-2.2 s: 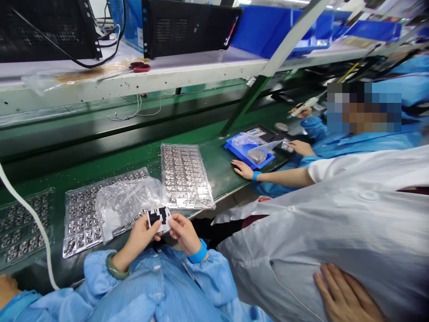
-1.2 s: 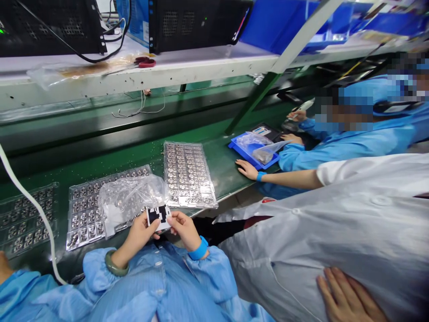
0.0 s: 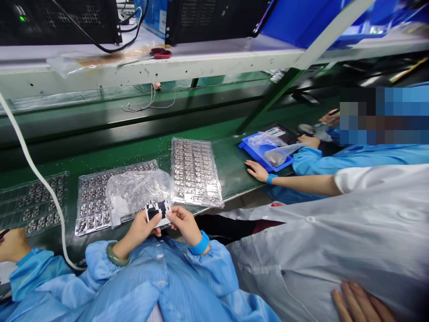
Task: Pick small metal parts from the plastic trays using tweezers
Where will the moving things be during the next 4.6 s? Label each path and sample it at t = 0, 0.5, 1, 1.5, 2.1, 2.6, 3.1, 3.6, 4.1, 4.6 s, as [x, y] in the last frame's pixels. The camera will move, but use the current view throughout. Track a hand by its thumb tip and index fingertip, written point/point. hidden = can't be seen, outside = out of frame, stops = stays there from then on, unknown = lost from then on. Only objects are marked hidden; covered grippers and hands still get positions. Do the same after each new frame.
white sheet with black stickers: [158, 213] [158, 213] [158, 211] [161, 214] [164, 216] [169, 215] [173, 216] [150, 193] [131, 181] [125, 173]
left hand: [163, 215]/[161, 218] [163, 212]/[159, 215] [164, 213]/[160, 214] [164, 214]/[161, 216] [168, 217]/[164, 221] [174, 217]/[170, 216] [179, 218]/[174, 218] [155, 192]/[150, 195] [134, 179]/[133, 188] [126, 172]/[128, 181]
right hand: [167, 213]/[168, 214] [168, 214]/[168, 215] [166, 214]/[167, 215] [180, 208]/[174, 208] [214, 219]/[215, 209] [187, 211]/[191, 201] [188, 212]/[189, 202] [188, 205]/[189, 200] [184, 179]/[186, 179] [174, 157]/[179, 158]

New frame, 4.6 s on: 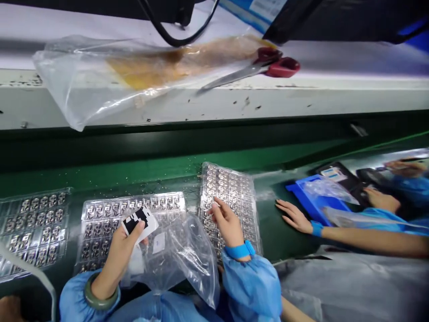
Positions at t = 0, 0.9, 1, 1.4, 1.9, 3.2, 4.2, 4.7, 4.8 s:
white sheet with black stickers: [140, 223] [154, 239] [153, 245] [150, 273] [165, 317] outside outside outside outside
left hand: [143, 224]/[143, 233] [143, 235]/[146, 220] [149, 242]/[152, 228] [157, 269]/[156, 259] [174, 309]/[176, 293] outside/[184, 319] outside outside outside/[174, 320]
right hand: [211, 205]/[211, 199] [165, 233]/[167, 235] [166, 242]/[168, 242] [173, 278]/[171, 270] outside/[189, 321] outside outside outside outside

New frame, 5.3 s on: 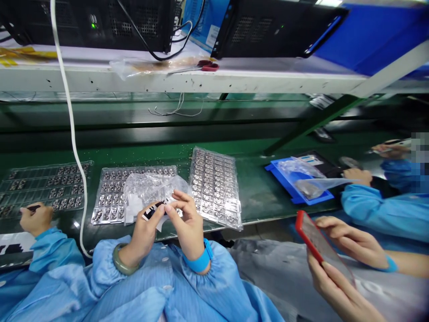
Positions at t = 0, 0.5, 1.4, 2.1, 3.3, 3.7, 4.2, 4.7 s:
white sheet with black stickers: [158, 210] [161, 209] [161, 204] [161, 205] [163, 206] [162, 205] [160, 202] [164, 204]
left hand: [163, 207]/[165, 205] [166, 207]/[168, 205] [164, 201]/[163, 196] [163, 203]/[163, 198] [165, 204]/[165, 199] [163, 204]/[162, 199] [164, 201]/[163, 197] [168, 202]/[171, 197]
right hand: [168, 207]/[168, 207] [173, 207]/[173, 207] [172, 207]/[172, 206] [171, 204]/[172, 204] [172, 205]/[172, 204] [170, 201]/[172, 203] [176, 202]/[176, 197] [176, 200]/[175, 194]

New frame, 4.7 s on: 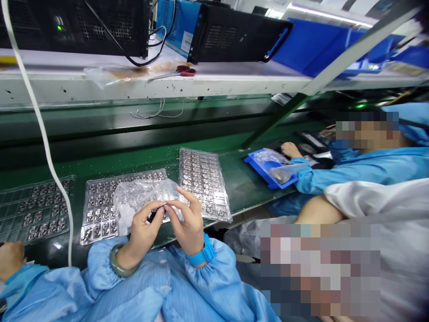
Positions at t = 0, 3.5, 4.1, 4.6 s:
white sheet with black stickers: [158, 214] [147, 205] [150, 212] [154, 209]
left hand: [162, 211]/[165, 205] [148, 205]/[154, 207] [149, 201]/[156, 196] [151, 211]/[155, 209]
right hand: [170, 208]/[168, 202] [151, 197]/[154, 204] [159, 209]/[160, 211] [163, 208]/[163, 207]

